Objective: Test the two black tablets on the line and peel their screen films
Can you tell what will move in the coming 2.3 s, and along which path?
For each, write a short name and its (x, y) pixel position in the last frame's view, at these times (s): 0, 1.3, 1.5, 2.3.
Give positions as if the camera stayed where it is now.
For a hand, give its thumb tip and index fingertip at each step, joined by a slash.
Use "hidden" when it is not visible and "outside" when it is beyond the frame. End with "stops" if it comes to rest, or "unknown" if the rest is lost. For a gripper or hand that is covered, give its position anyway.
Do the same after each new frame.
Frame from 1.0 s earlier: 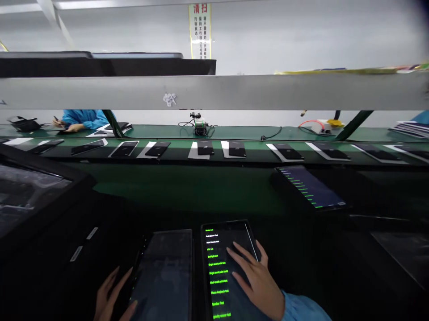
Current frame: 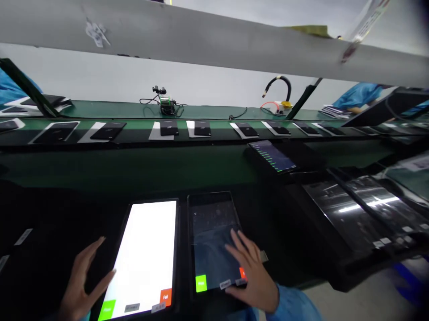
clear screen film with white labels: (143, 258) (149, 228) (150, 224) (150, 182)
clear screen film with white labels: (217, 243) (216, 220) (219, 180) (218, 170)
right hand: (226, 281)/(227, 245) (230, 218)/(230, 225) (228, 165)/(230, 169) (236, 148)/(236, 149)

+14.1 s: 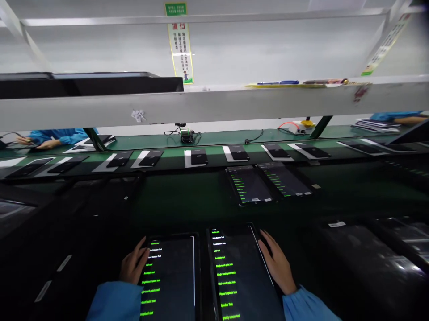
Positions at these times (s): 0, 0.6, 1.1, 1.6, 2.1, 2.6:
black tablet: (169, 284) (169, 289) (169, 292) (168, 296) (166, 293) (166, 309)
black tablet: (241, 276) (242, 282) (242, 281) (243, 281) (244, 284) (246, 288)
left hand: (146, 248)/(144, 237) (146, 250)/(147, 237) (145, 255)/(146, 238) (145, 262)/(147, 242) (148, 262)/(147, 242) (141, 247)/(142, 236)
right hand: (261, 241)/(261, 231) (255, 251)/(250, 240) (254, 255)/(246, 252) (254, 254)/(247, 249) (254, 256)/(246, 251) (257, 289)/(251, 269)

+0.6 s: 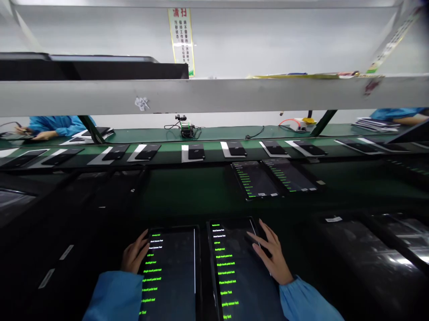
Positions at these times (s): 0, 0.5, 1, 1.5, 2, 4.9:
black tablet: (170, 278) (169, 281) (169, 284) (167, 282) (167, 296) (165, 299)
clear screen film with white labels: hidden hidden hidden hidden (245, 282) (273, 267)
left hand: (147, 241)/(148, 229) (146, 246)/(147, 230) (146, 253)/(148, 234) (149, 253)/(148, 234) (142, 238)/(142, 228) unknown
right hand: (254, 243)/(249, 233) (253, 247)/(246, 244) (253, 246)/(246, 241) (253, 248)/(245, 243) (256, 279)/(250, 260) (308, 303)/(306, 302)

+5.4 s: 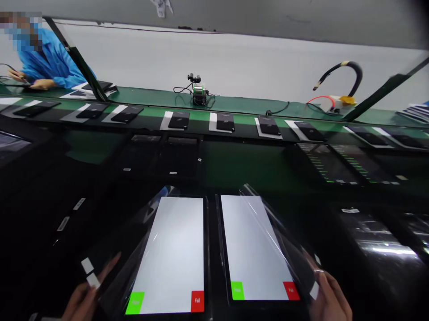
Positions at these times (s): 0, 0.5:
clear screen film with white labels: (283, 241) (274, 241)
right hand: (318, 274)/(316, 273) (304, 276)/(301, 273)

